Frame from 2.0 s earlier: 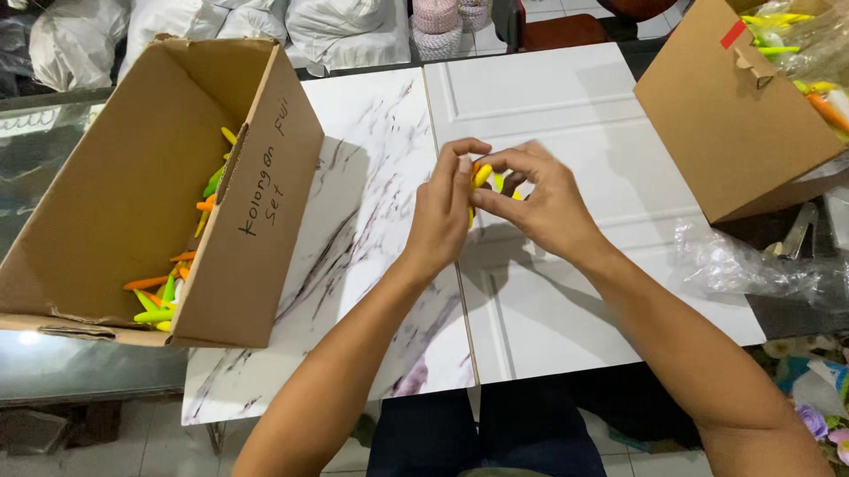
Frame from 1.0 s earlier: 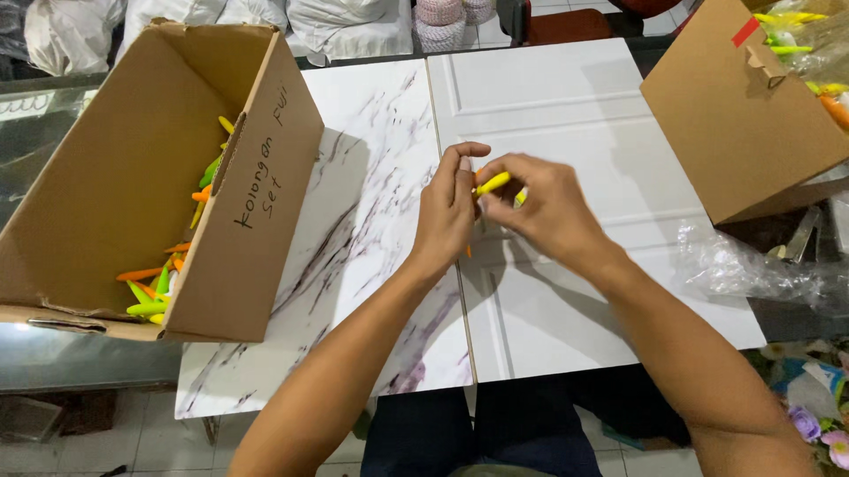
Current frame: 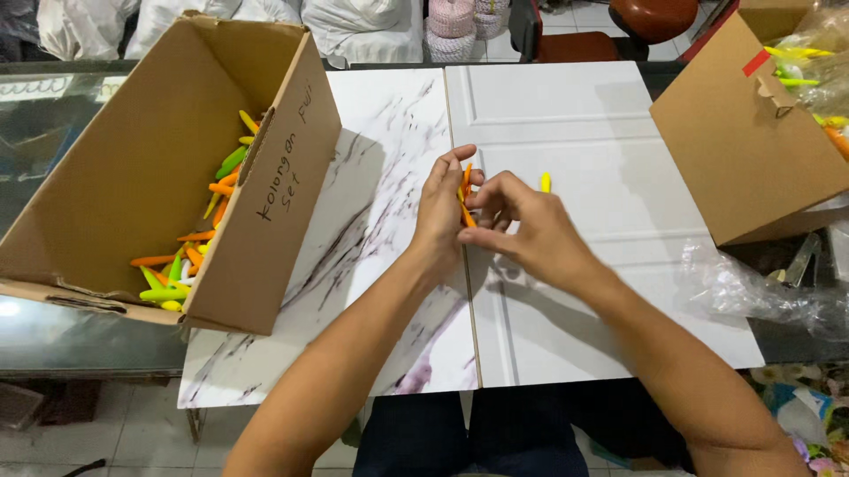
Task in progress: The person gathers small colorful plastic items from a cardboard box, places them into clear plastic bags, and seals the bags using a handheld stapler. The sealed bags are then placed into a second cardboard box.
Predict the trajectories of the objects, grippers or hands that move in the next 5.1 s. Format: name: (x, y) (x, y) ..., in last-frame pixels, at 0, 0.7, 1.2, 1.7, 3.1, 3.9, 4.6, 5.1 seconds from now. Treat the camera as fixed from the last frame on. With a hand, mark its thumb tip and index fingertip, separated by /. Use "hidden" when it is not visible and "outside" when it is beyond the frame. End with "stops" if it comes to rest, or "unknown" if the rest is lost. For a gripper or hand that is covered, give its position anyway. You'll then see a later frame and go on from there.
cardboard box with handwriting: (186, 179) (186, 179) (186, 179) (186, 179) (186, 179) (252, 176) (255, 179) (249, 183)
small bunch of orange and yellow plastic pieces: (466, 199) (488, 213) (463, 204) (482, 211) (543, 194) stops
handful of green, yellow and orange plastic pieces: hidden hidden hidden hidden hidden hidden (296, 230) (413, 106)
left hand: (455, 163)/(473, 148) (482, 170)/(508, 158) (454, 164)/(471, 155) (454, 159)/(484, 154) (399, 219)/(406, 168) (345, 284)/(311, 305) (345, 277)/(310, 299) (410, 237)/(453, 206)
right hand: (462, 240)/(476, 205) (486, 208)/(490, 183) (563, 192)/(552, 170) (490, 206)/(498, 180) (535, 159)/(503, 155) (308, 252)/(292, 224) (314, 241)/(299, 233) (383, 143)/(380, 135)

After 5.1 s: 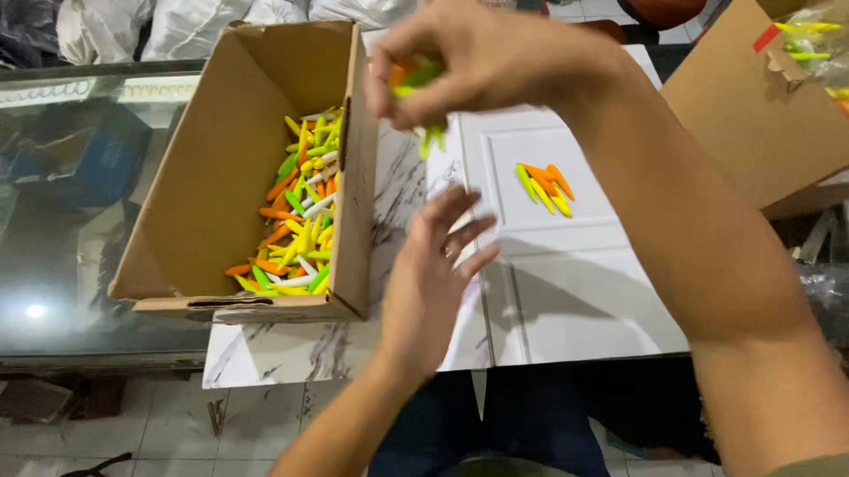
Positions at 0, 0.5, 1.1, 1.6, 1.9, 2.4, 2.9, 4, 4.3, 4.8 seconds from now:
handful of green, yellow and orange plastic pieces: (418, 90) (481, 179) (471, 177) (496, 193) (503, 205) (503, 193) (503, 193) (496, 197) (495, 197) (497, 205)
yellow plastic piece: (574, 177) (574, 177) (627, 185) (591, 176) (591, 176) (591, 176) (591, 176) hidden hidden hidden
left hand: (417, 219)/(459, 189) (462, 134)/(492, 115) (452, 140)/(466, 129) (489, 160)/(503, 147) (501, 174)/(515, 154) (497, 167)/(519, 151) (502, 165)/(519, 146) (495, 178)/(504, 139) (496, 170)/(505, 137) (494, 171)/(505, 143)
right hand: (390, 127)/(387, 119) (483, 150)/(465, 154) (627, 169)/(646, 172) (580, 161)/(566, 155) (524, 206)/(516, 177) (567, 160)/(569, 137) (567, 164)/(565, 145) (578, 158)/(579, 152) (596, 145)/(584, 149) (510, 220)/(495, 197)

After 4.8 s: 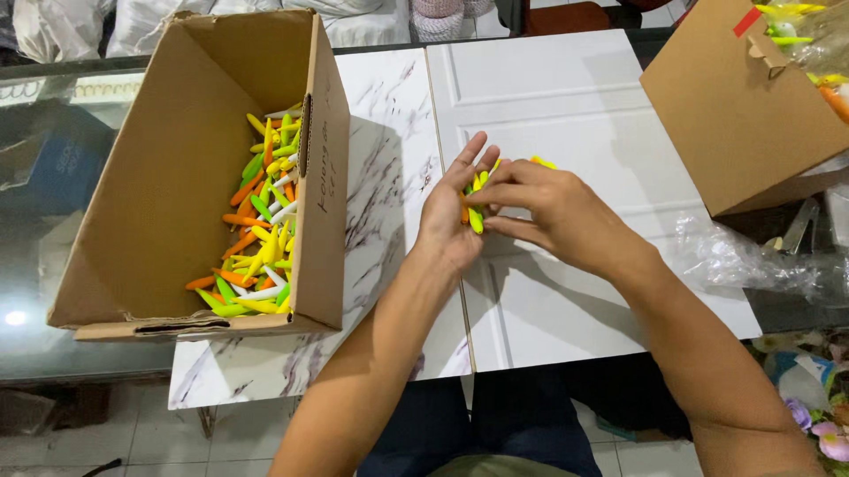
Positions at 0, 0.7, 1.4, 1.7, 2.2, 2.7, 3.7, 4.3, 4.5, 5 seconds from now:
handful of green, yellow and orange plastic pieces: (475, 205) (462, 200) (471, 202) (474, 188) (456, 185) (474, 214) hidden (392, 308) (465, 248) hidden
handful of yellow and white plastic pieces: hidden hidden hidden hidden hidden hidden (273, 238) (278, 95) (431, 137) (467, 208)
lime green plastic piece: hidden (467, 208) (481, 205) (490, 199) (595, 130) (596, 173) stops
left hand: (470, 170)/(482, 140) (446, 154)/(461, 140) (457, 158)/(463, 132) (449, 155)/(457, 131) (438, 151)/(439, 149) (495, 200)/(496, 155) (141, 252)/(184, 230) (363, 266)/(373, 229) (424, 206)/(441, 194) (446, 176)/(465, 149)
right hand: (485, 225)/(469, 202) (559, 167)/(550, 159) (469, 219)/(456, 195) (482, 210)/(470, 189) (581, 141)/(568, 130) (538, 122)/(515, 113) (303, 257)/(275, 257) (291, 144)/(279, 134) (433, 189)/(411, 168) (501, 220)/(443, 212)

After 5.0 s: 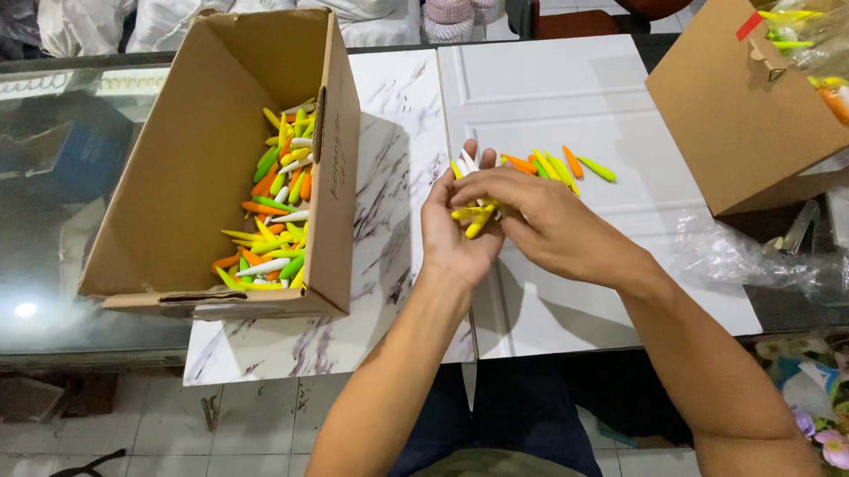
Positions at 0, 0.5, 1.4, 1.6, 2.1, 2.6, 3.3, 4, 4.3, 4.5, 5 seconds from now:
clear plastic bag: hidden hidden hidden hidden hidden hidden (747, 262) (777, 241) (776, 234) (772, 232) (839, 231)
handful of yellow and white plastic pieces: (472, 201) (480, 215) (471, 215) (484, 220) (483, 222) (237, 202) hidden hidden hidden hidden hidden
white plastic piece: (468, 162) (497, 149) (491, 137) stops
left hand: (453, 173)/(472, 147) (453, 182)/(469, 161) (438, 186)/(454, 163) (457, 193)/(473, 170) (464, 202)/(481, 182) (251, 202)/(269, 195) (681, 301)/(706, 279) (690, 246)/(711, 235) (714, 263)/(720, 230) (709, 248)/(736, 226) (697, 245)/(703, 235)
right hand: (504, 212)/(448, 202) (525, 166)/(509, 145) (600, 168)/(583, 159) (523, 217)/(506, 195) (574, 167)/(566, 153) (610, 173)/(600, 167) (822, 282)/(799, 268) (805, 240)/(806, 239) (830, 224)/(823, 218) (830, 214)/(817, 215) outside

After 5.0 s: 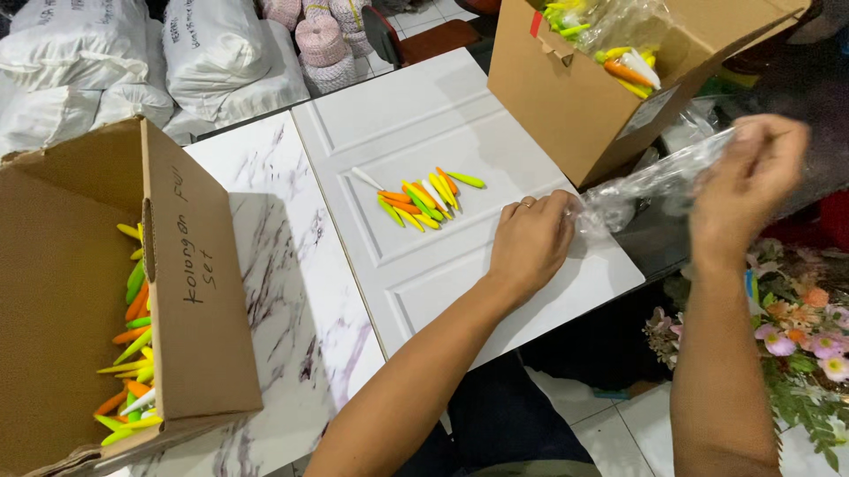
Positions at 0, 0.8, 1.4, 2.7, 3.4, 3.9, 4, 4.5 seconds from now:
clear plastic bag: (659, 176) (657, 176) (400, 134) (255, 164) (307, 172) (331, 182) (337, 182) (312, 166)
lime green plastic piece: (466, 179) (466, 179) hidden (386, 154) (311, 153) (341, 176) (341, 182) hidden
white plastic piece: (366, 178) (366, 178) (366, 178) (366, 178) (306, 156) hidden hidden hidden
left hand: (565, 222)/(568, 210) (570, 210)/(573, 188) (384, 183)/(412, 197) (298, 181)/(301, 166) (306, 174)/(316, 148) (324, 192)/(340, 145) (327, 188)/(338, 144) (300, 181)/(290, 133)
right hand: (758, 125)/(744, 133) (791, 121)/(761, 123) (405, 194)/(426, 157) (398, 164)/(388, 151) (324, 164)/(303, 148) (387, 173)/(362, 181) (363, 159)/(346, 170) (433, 192)/(424, 181)

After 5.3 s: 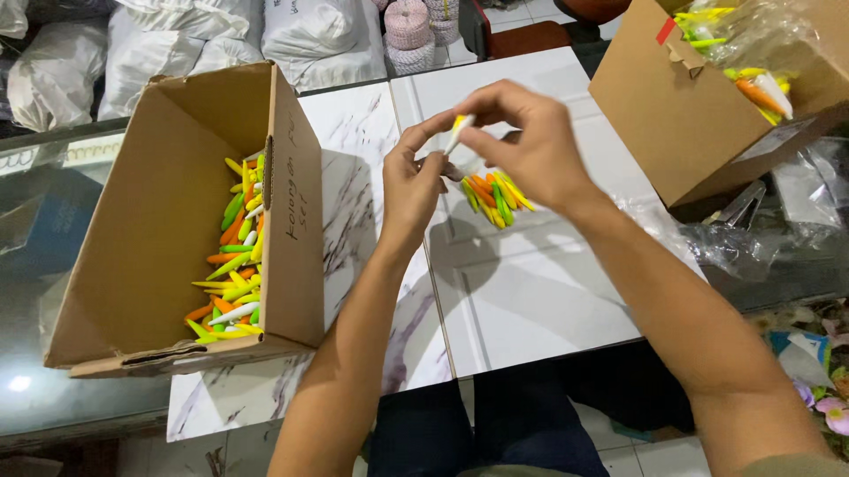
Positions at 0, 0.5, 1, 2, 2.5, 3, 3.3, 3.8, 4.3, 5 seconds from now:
clear plastic bag: (451, 156) (449, 145) (435, 152) (440, 159) (435, 154) (439, 152) (445, 152) (441, 164) (435, 162) (443, 172)
left hand: (440, 158)/(451, 112) (429, 151)/(443, 102) (413, 147)/(429, 107) (431, 158)/(449, 109) (418, 152)/(431, 108) (419, 146)/(431, 107) (425, 148)/(442, 109) (419, 142)/(434, 104) (416, 152)/(430, 109) (425, 153)/(444, 113)
right hand: (459, 135)/(460, 109) (467, 124)/(460, 110) (540, 177)/(528, 158) (444, 159)/(430, 140) (547, 188)/(542, 176) (525, 177)/(515, 167) (475, 123)/(458, 96) (437, 131)/(428, 121) (510, 196)/(499, 183) (472, 129)/(460, 107)

